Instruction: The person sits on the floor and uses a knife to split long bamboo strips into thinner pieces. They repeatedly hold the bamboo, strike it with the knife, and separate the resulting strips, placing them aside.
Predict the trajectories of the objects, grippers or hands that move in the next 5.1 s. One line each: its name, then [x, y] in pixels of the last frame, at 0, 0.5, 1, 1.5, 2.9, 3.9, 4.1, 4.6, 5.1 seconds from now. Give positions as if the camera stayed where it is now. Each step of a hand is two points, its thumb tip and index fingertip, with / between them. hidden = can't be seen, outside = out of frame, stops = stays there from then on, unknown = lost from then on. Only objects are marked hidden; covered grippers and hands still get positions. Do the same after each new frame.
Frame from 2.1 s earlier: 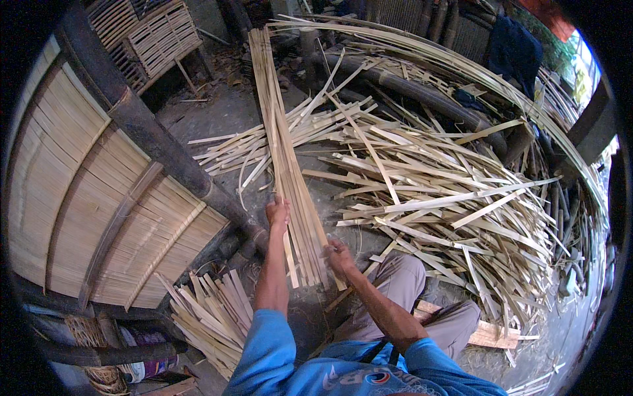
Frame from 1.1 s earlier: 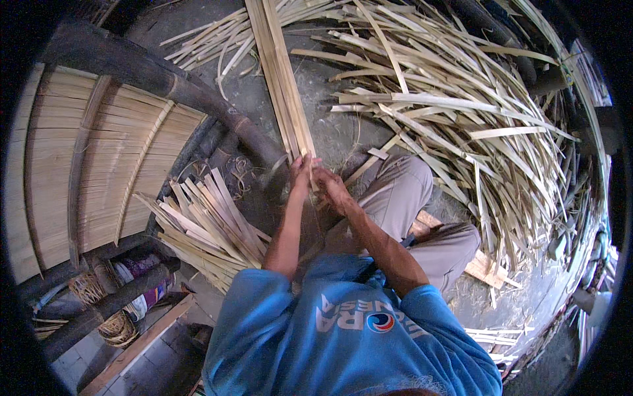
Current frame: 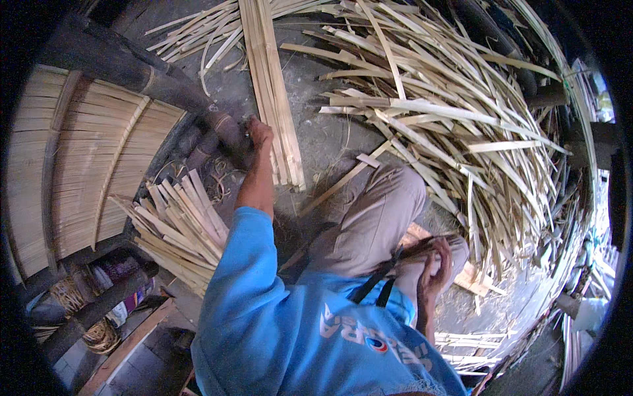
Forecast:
bundle of long flat bamboo strips: [267, 74] [278, 82] [279, 83] [277, 82] [282, 82] [272, 34] [269, 34] [268, 34] [282, 29]
left hand: [266, 125]/[255, 119] [259, 109]/[259, 111] [275, 110]/[271, 112] [266, 100]/[267, 100] [289, 161]/[283, 159] [300, 127]/[262, 120] [297, 130]/[261, 117] [298, 124]/[266, 112] [393, 206]/[393, 172]
right hand: [433, 253]/[436, 245] [415, 261]/[415, 258] [412, 262]/[413, 258] [412, 261]/[413, 257] [412, 257]/[415, 253] [408, 260]/[410, 259] [406, 260]/[409, 258] [409, 258]/[412, 255] [418, 260]/[420, 256]

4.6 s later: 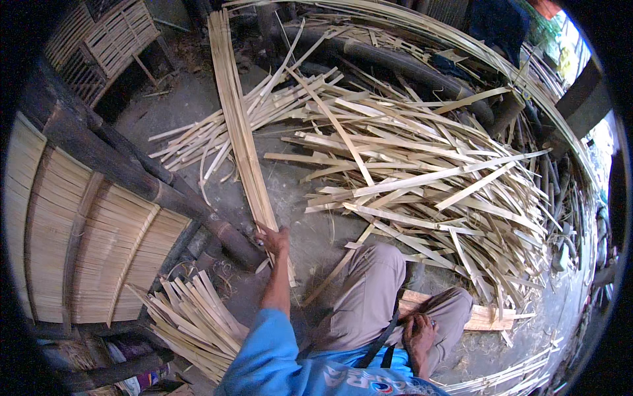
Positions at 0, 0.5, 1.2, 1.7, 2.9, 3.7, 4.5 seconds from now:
bundle of long flat bamboo strips: [242, 148] [256, 144] stops
black-handled knife: hidden hidden [437, 378] [422, 373] [474, 333] [437, 364] [435, 365]
light wooden plank: [469, 316] [469, 316] [469, 316] [469, 316] [469, 316] [471, 322] [455, 317]
left hand: [284, 227]/[254, 221] [381, 280]/[372, 251] [377, 271]/[370, 242] [375, 274]/[367, 245] [378, 278]/[373, 249] [395, 311]/[413, 280] [379, 311]/[406, 279]
right hand: [411, 321]/[414, 317] [419, 319]/[421, 315] [429, 354]/[435, 366] [400, 366]/[405, 376] [444, 340]/[450, 344] [432, 350]/[428, 358] [451, 318]/[439, 319]

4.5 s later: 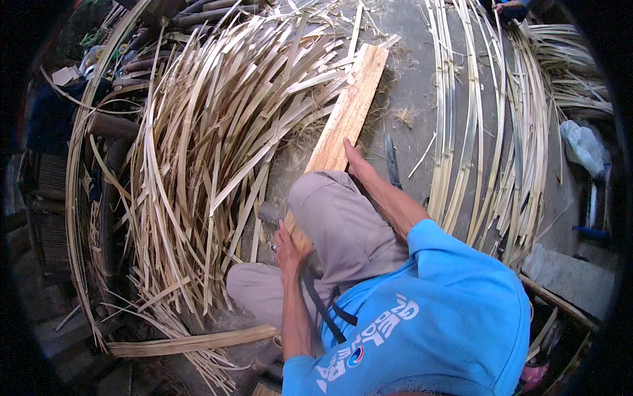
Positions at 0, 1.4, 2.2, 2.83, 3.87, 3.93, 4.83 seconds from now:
light wooden plank: [336, 141] [350, 136] [344, 139] [354, 132] [355, 125] [355, 122] [362, 111]
short dark bamboo log: [271, 214] [271, 214] [263, 212] [360, 191] hidden hidden [306, 174]
left hand: [313, 250]/[278, 224] [315, 242]/[288, 218] [302, 254]/[289, 242] [314, 231]/[297, 215] [323, 227]/[303, 218] [323, 226]/[303, 217] [334, 204]/[318, 190]
right hand: [343, 136]/[348, 145] [352, 142]/[355, 147] [341, 230]/[345, 225] [356, 206]/[363, 188] [349, 142]/[366, 139] [348, 140]/[364, 137] [380, 196]/[380, 186]

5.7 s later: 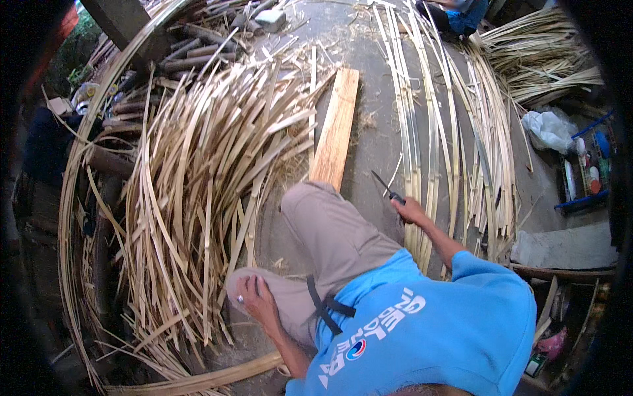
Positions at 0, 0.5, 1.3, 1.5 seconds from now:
left hand: [261, 281]/[255, 278] [260, 284]/[257, 283] [276, 334]/[273, 325] [304, 336]/[298, 328]
right hand: [392, 202]/[400, 210] [401, 190]/[408, 186] [402, 191]/[409, 188] [396, 190]/[402, 190]

